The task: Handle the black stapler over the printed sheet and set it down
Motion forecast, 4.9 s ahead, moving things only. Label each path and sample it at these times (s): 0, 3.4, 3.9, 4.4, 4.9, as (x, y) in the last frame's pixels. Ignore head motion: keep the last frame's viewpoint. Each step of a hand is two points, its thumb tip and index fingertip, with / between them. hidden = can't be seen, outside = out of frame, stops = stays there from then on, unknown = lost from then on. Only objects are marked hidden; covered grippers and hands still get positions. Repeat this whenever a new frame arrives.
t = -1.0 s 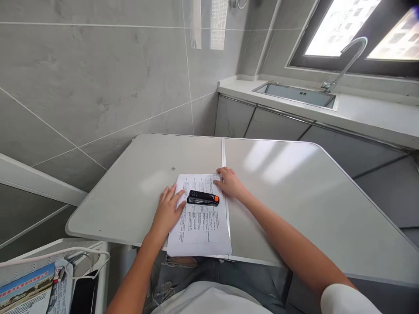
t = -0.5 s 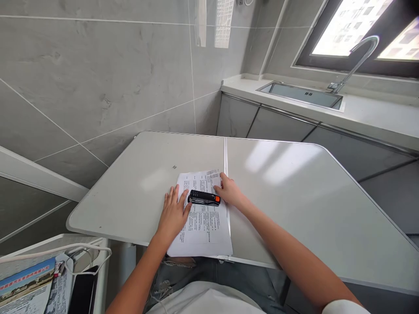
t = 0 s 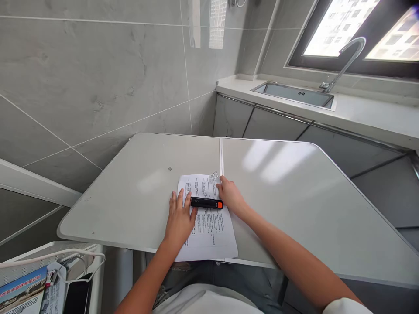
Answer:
black stapler with orange button: (206, 203) (222, 201) stops
printed paper sheets: (206, 218) (220, 217) stops
right hand: (219, 185)/(221, 187) (225, 206)/(224, 198) stops

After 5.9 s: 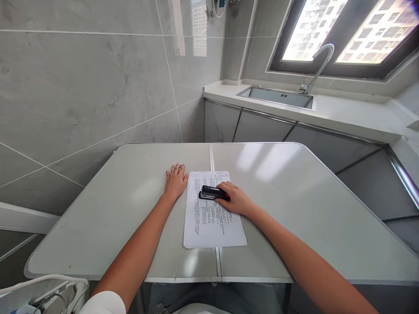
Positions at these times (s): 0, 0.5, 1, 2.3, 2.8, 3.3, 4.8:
black stapler with orange button: (214, 194) (216, 193) (218, 188) (218, 187) (217, 189) (214, 188) (223, 185)
left hand: (187, 173)/(183, 165) (187, 175)/(190, 171) (211, 199)/(216, 181) (210, 196)/(206, 191) (210, 197)/(208, 188) (210, 198)/(208, 186) (195, 170)/(201, 169)
right hand: (218, 198)/(217, 193) (220, 198)/(219, 193) (222, 191)/(223, 188) (234, 182)/(245, 189) (233, 183)/(245, 188) (217, 192)/(216, 184) (224, 188)/(226, 182)

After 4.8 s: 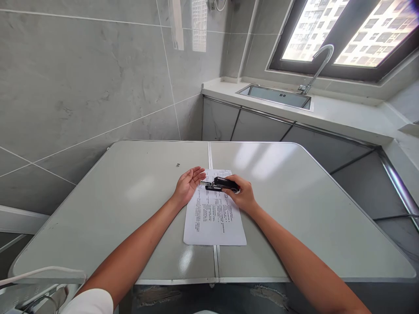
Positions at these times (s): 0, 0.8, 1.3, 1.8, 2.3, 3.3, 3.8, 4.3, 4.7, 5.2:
black stapler with orange button: (222, 185) (216, 196) (213, 196) (212, 196) (212, 196) (212, 197) (212, 197) (212, 197) (213, 198) (217, 196)
left hand: (194, 169)/(199, 168) (199, 173)/(199, 183) (209, 181)/(211, 186) (208, 181)/(214, 188) (203, 176)/(205, 191) (205, 179)/(209, 192) (204, 178)/(207, 192) (206, 179)/(210, 191) (206, 181)/(217, 186) (207, 183)/(214, 178)
right hand: (223, 188)/(224, 182) (214, 199)/(214, 192) (216, 201)/(208, 183) (212, 203)/(205, 186) (214, 199)/(206, 186) (214, 200)/(205, 187) (215, 199)/(206, 187) (214, 200)/(205, 188) (215, 198)/(207, 188) (246, 172)/(244, 166)

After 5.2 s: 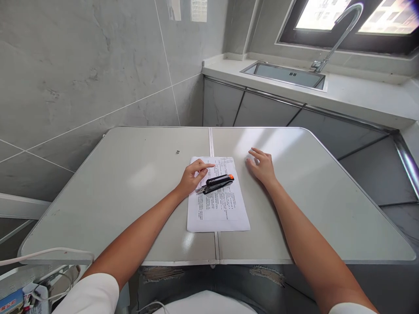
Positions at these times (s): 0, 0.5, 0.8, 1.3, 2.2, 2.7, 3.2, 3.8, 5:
black stapler with orange button: (218, 183) (218, 183) (218, 183) (218, 183) (214, 184) (214, 184) (216, 183) (217, 183) (221, 174)
left hand: (207, 170)/(215, 165) (208, 172)/(216, 166) (209, 174)/(216, 168) (207, 170)/(205, 175) (182, 159)/(188, 173) (184, 155)/(183, 168) (182, 160)/(186, 152) (184, 159)/(192, 158) (206, 172)/(206, 172)
right hand: (248, 159)/(247, 152) (245, 160)/(245, 154) (245, 161)/(244, 154) (250, 159)/(249, 152) (217, 188)/(210, 178) (218, 187)/(211, 178) (218, 186)/(212, 178) (219, 186)/(213, 178) (223, 175)/(217, 167)

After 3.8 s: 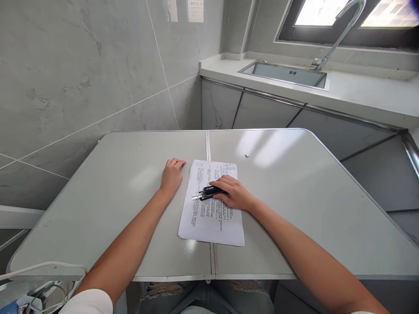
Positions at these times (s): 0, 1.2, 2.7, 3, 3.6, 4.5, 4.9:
black stapler with orange button: (212, 192) (217, 182) stops
left hand: (180, 165)/(188, 164) (201, 180)/(202, 180) (203, 182)/(204, 182) (201, 177)/(201, 176) (206, 184)/(206, 180) stops
right hand: (214, 195)/(209, 186) (219, 182)/(213, 174) (220, 182)/(214, 175) stops

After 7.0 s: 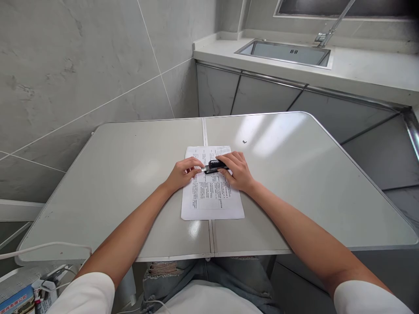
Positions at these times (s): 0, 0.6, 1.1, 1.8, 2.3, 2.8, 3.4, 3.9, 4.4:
black stapler with orange button: (217, 166) (209, 176) (243, 146) (235, 152) (235, 152) (232, 153) (225, 154) stops
printed paper sheets: (211, 183) (211, 183) (210, 182) (203, 179) (201, 179) (202, 184) (204, 186) stops
left hand: (202, 170)/(203, 169) (202, 175)/(199, 174) (194, 160)/(191, 151) (184, 157)/(186, 150) (183, 156)/(185, 149) (187, 158)/(189, 152) (191, 161)/(191, 155) stops
right hand: (220, 168)/(214, 160) (211, 177)/(205, 170) (247, 148)/(245, 140) (239, 152)/(236, 145) (236, 153)/(233, 147) (233, 155)/(228, 147) (231, 156)/(220, 148) stops

